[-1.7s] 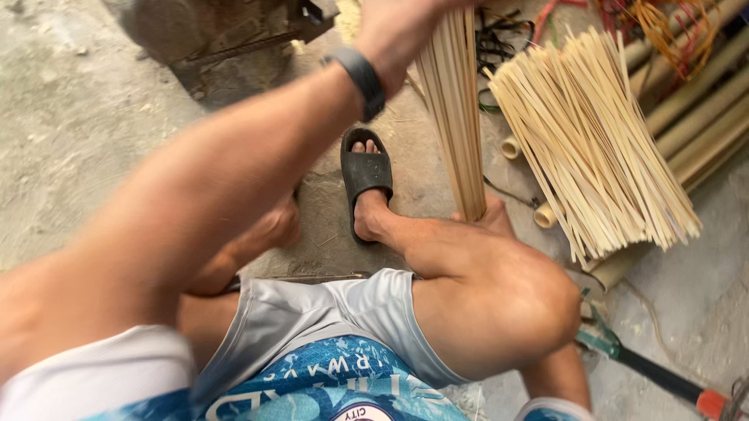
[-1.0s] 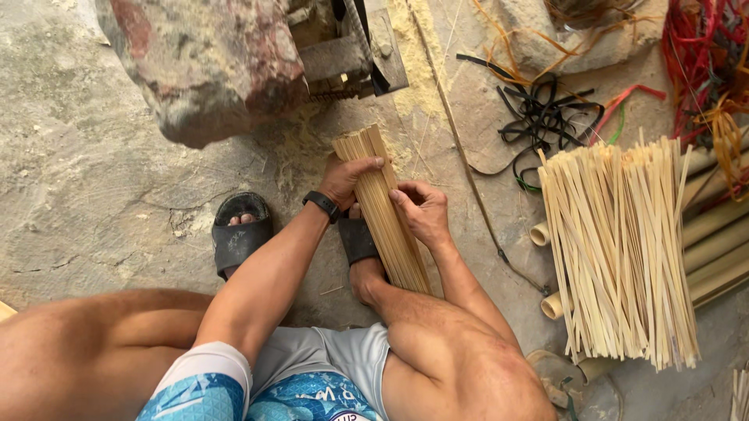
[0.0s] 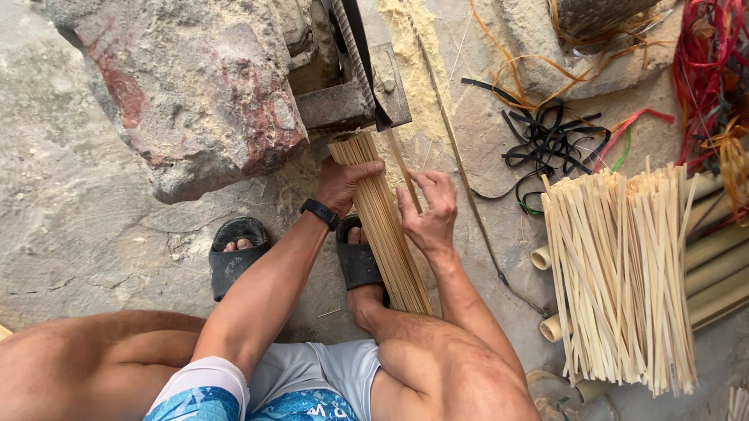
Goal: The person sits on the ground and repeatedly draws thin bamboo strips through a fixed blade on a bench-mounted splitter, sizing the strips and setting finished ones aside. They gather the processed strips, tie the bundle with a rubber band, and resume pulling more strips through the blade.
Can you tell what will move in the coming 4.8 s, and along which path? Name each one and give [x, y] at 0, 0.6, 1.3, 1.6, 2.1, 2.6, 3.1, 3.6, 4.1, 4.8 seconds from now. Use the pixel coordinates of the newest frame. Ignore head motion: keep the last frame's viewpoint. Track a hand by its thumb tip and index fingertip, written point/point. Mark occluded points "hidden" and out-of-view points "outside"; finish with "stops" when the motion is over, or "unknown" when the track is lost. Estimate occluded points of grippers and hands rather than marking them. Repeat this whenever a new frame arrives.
thin bamboo strip: [408, 181] [431, 153] [431, 153] [431, 153] [431, 153] [431, 153] [431, 153] [431, 153] hidden hidden
thin bamboo strip: hidden hidden hidden [389, 165] [405, 174] hidden hidden hidden hidden hidden
thin bamboo strip: hidden hidden hidden hidden hidden [396, 167] [381, 133] hidden hidden hidden
right hand: [404, 190]/[411, 177] [393, 196]/[393, 192] [395, 164]/[398, 167] [394, 180]/[391, 174] [406, 176]/[408, 165] [402, 182]/[400, 177] [386, 144]/[387, 140] [391, 159]/[390, 152] [392, 151]/[392, 152] [396, 188]/[395, 184]

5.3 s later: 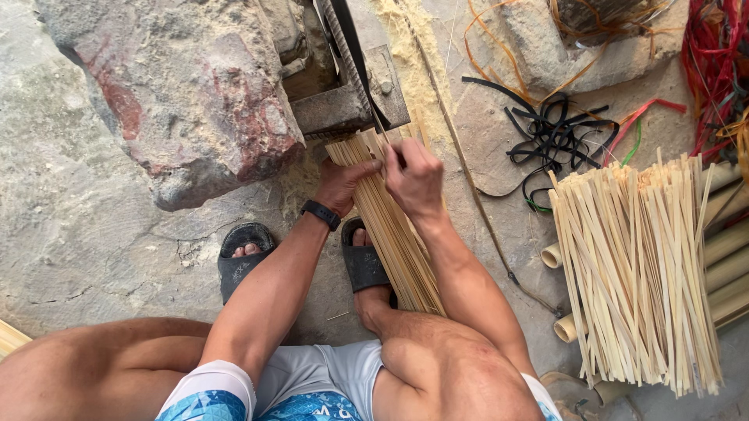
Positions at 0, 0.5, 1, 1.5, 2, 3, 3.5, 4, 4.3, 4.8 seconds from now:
right hand: [386, 146]/[392, 155] [393, 153]/[393, 154] [400, 183]/[399, 180] [409, 178]/[417, 168] [408, 172]/[407, 169] [404, 171]/[404, 170] [412, 181]/[417, 165] [388, 147]/[389, 146] [405, 181]/[417, 171] [388, 149]/[389, 148]

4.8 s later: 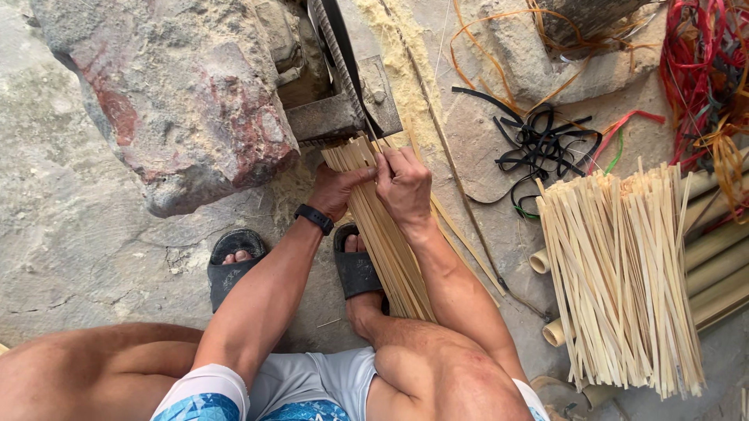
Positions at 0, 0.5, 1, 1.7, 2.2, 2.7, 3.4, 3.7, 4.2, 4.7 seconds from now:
right hand: [380, 156]/[381, 155] [394, 191]/[391, 184] [398, 177]/[396, 172] [394, 172]/[396, 168] [383, 152]/[383, 153] [401, 194]/[400, 185] [381, 151]/[381, 145] [392, 203]/[395, 189] [380, 153]/[381, 152] [396, 182]/[394, 175]

